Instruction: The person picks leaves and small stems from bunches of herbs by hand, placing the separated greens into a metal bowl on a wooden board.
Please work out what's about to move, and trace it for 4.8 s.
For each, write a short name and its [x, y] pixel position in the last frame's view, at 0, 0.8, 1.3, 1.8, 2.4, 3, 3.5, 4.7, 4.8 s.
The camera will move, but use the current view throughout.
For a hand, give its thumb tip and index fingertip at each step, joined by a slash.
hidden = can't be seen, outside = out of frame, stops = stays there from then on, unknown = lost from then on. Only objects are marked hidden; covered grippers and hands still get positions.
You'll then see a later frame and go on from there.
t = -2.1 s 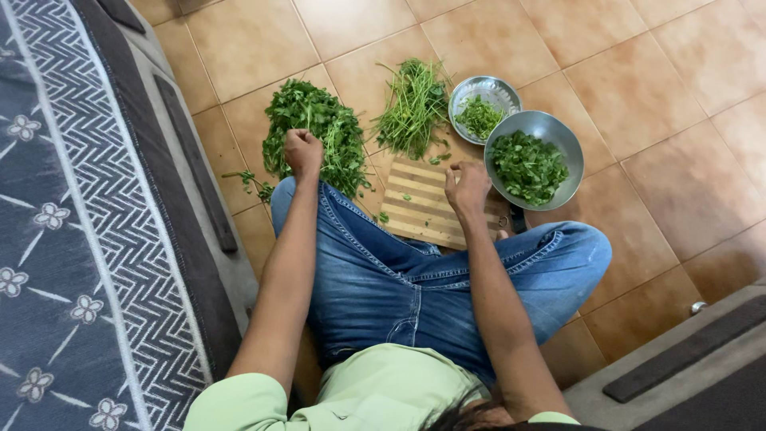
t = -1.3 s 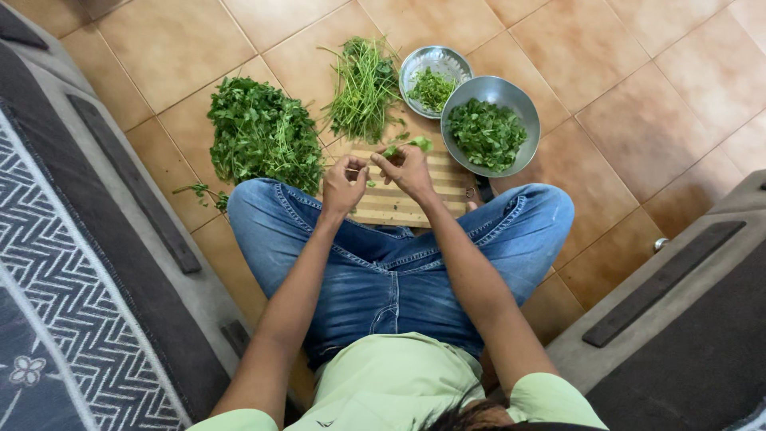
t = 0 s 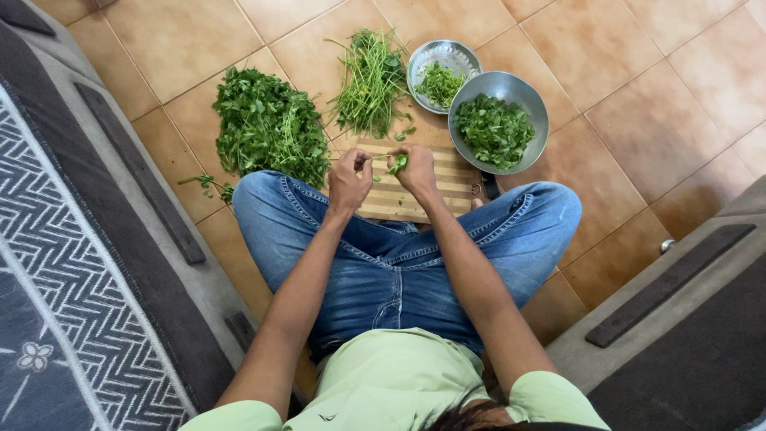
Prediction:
green herb sprig: [381, 157] [369, 152] [344, 153] [343, 154] [347, 148] hidden hidden hidden hidden
green herb sprig: hidden hidden hidden hidden hidden hidden hidden [257, 95] [279, 108]
left hand: [368, 159]/[367, 156] [347, 153]/[347, 151] [335, 148]/[335, 146] [333, 147]/[332, 146] [344, 146]/[340, 144] [293, 114]/[287, 109] [283, 136]/[278, 132] [235, 116]/[230, 113] [259, 117]/[252, 114]
right hand: [392, 159]/[393, 154] [394, 150]/[388, 155] [383, 170]/[380, 174] [394, 159]/[392, 165] [467, 128]/[479, 116] [448, 128]/[451, 123] [431, 133]/[433, 130] [420, 136]/[422, 133] [416, 136]/[418, 132]

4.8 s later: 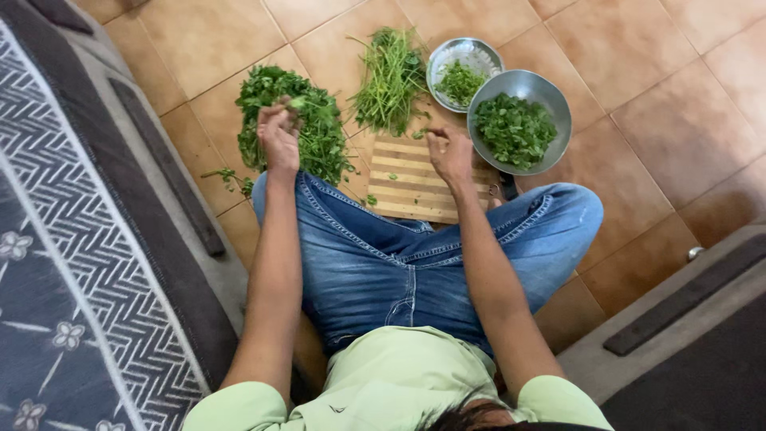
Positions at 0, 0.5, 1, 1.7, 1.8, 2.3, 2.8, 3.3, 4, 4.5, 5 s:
green herb sprig: [299, 105] [373, 147] [365, 150] [374, 152] [376, 153] [382, 159] [382, 159] [384, 159] [377, 155] [366, 148] [379, 146]
left hand: [280, 114]/[274, 111] [357, 145]/[354, 142] [353, 143]/[351, 143] [358, 145]/[355, 144] [360, 146]/[356, 146] [376, 155]/[375, 149] [379, 152]/[380, 153] [377, 150]/[383, 154] [374, 144]/[376, 145] [362, 143]/[360, 143] [367, 146]/[366, 144]
right hand: [432, 134]/[434, 130] [386, 158]/[385, 140] [395, 160]/[386, 166] [399, 156]/[388, 136] [392, 163]/[384, 136] [385, 158]/[381, 154] [386, 158]/[383, 156] [384, 159]/[383, 159] [385, 158]/[384, 159] [474, 123]/[485, 105] [397, 148]/[397, 147]

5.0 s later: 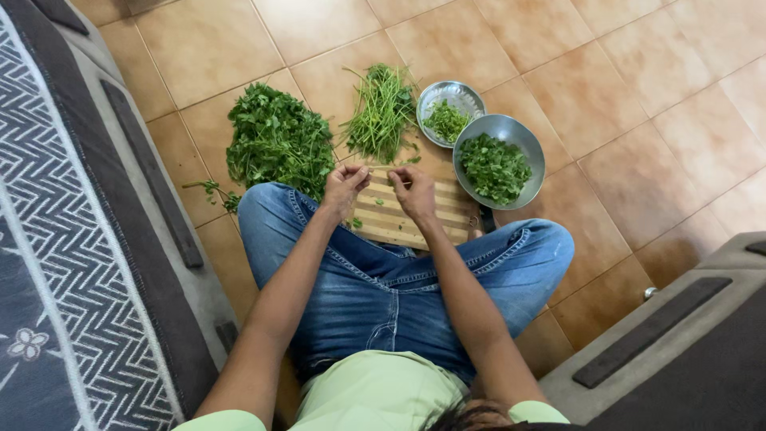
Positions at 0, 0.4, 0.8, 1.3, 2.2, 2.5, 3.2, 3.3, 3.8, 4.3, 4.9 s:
green herb sprig: [376, 171] [374, 173] [373, 180] [369, 182] [345, 182] [348, 184] [371, 191] [369, 192] [363, 185] [367, 191] hidden
left hand: [363, 169]/[362, 168] [360, 171]/[357, 170] [364, 175]/[359, 172] [362, 179]/[354, 176] [342, 169]/[334, 169] [343, 171]/[338, 169] [370, 193]/[367, 191] [367, 193]/[365, 192] [362, 186]/[359, 186] [367, 190]/[364, 188] [340, 170]/[333, 169]
right hand: [393, 174]/[393, 173] [395, 179]/[391, 177] [375, 183]/[374, 178] [375, 188]/[378, 185] [357, 226]/[357, 225] [364, 216]/[365, 213] [376, 188]/[378, 190] [383, 181]/[384, 182] [454, 162]/[466, 154] [370, 197]/[366, 186] [382, 224]/[386, 224]

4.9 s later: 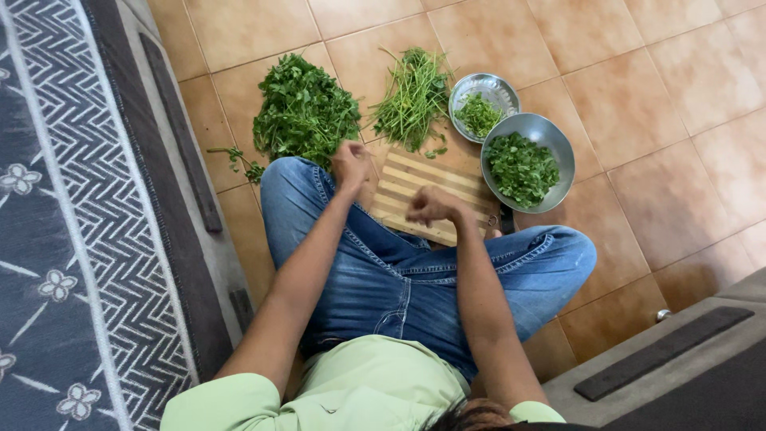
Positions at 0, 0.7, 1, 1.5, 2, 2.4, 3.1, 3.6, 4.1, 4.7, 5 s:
green herb sprig: hidden [371, 115] [407, 135] [415, 154] [410, 161] [409, 158] [413, 166] [413, 168] [410, 169] [401, 169] [401, 166]
left hand: [370, 151]/[363, 149] [353, 125]/[349, 125] [384, 139]/[382, 139] [400, 156]/[398, 156] [401, 155]/[400, 156] [399, 156]/[399, 155] [406, 166]/[405, 163] stops
right hand: [407, 211]/[409, 212] [419, 167]/[420, 162] [420, 160]/[437, 135] [424, 160]/[428, 152] [419, 169]/[417, 165] [429, 153]/[423, 152] [410, 175]/[412, 158] [412, 172]/[413, 157] [413, 173]/[410, 166] [454, 154]/[447, 162] [500, 170]/[519, 154]

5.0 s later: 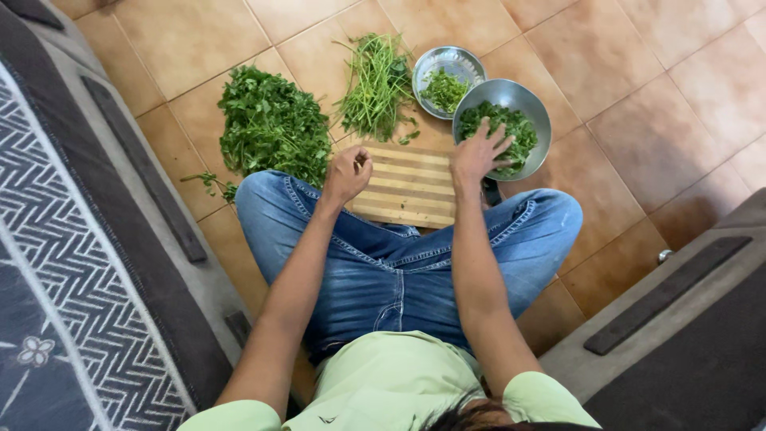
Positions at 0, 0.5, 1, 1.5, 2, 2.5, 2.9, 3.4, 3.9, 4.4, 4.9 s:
green herb sprig: hidden hidden hidden hidden hidden hidden hidden [261, 124] [244, 109] [264, 97] [379, 146]
left hand: [369, 160]/[368, 159] [371, 162]/[369, 158] [347, 154]/[342, 147] [338, 148]/[329, 145] [349, 158]/[342, 155] [283, 130]/[276, 131] [282, 130]/[270, 134] [283, 131]/[268, 136] [271, 116]/[267, 124] [285, 119]/[278, 112] [374, 167]/[375, 157]
right hand: [468, 141]/[483, 120] [377, 172]/[378, 166] [397, 184]/[402, 185] [402, 157]/[407, 151] [392, 176]/[398, 168] [392, 177]/[399, 167] [391, 178]/[399, 165] [390, 179]/[397, 164] [390, 180]/[398, 166] [386, 177]/[392, 165] [388, 152]/[383, 138]

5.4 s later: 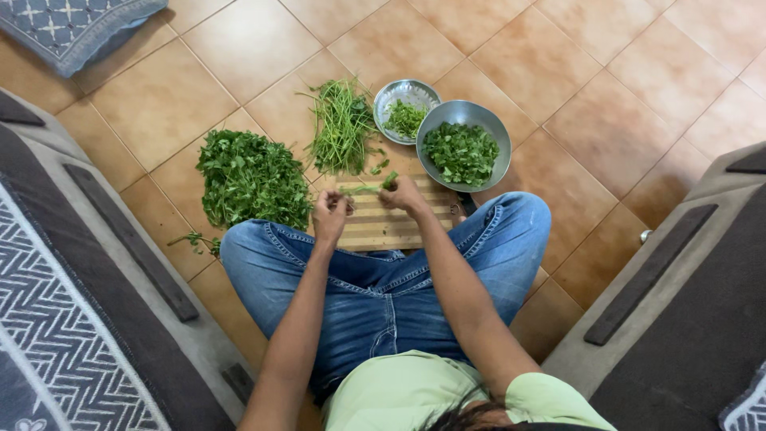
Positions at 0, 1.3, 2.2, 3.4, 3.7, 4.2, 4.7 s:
green herb sprig: [366, 188] [363, 187] [366, 188] [353, 197] [356, 194] [363, 189] [361, 192]
left hand: [345, 197]/[344, 196] [354, 196]/[355, 194] [354, 197]/[356, 199] [351, 198]/[351, 197] [350, 198]/[349, 196] [360, 196]/[348, 180] [355, 192]/[353, 192]
right hand: [379, 191]/[380, 195] [361, 196]/[358, 188] [362, 195]/[359, 192] [380, 172]/[376, 175] [380, 175]/[371, 171] [368, 186]/[366, 185] [363, 193]/[361, 190]

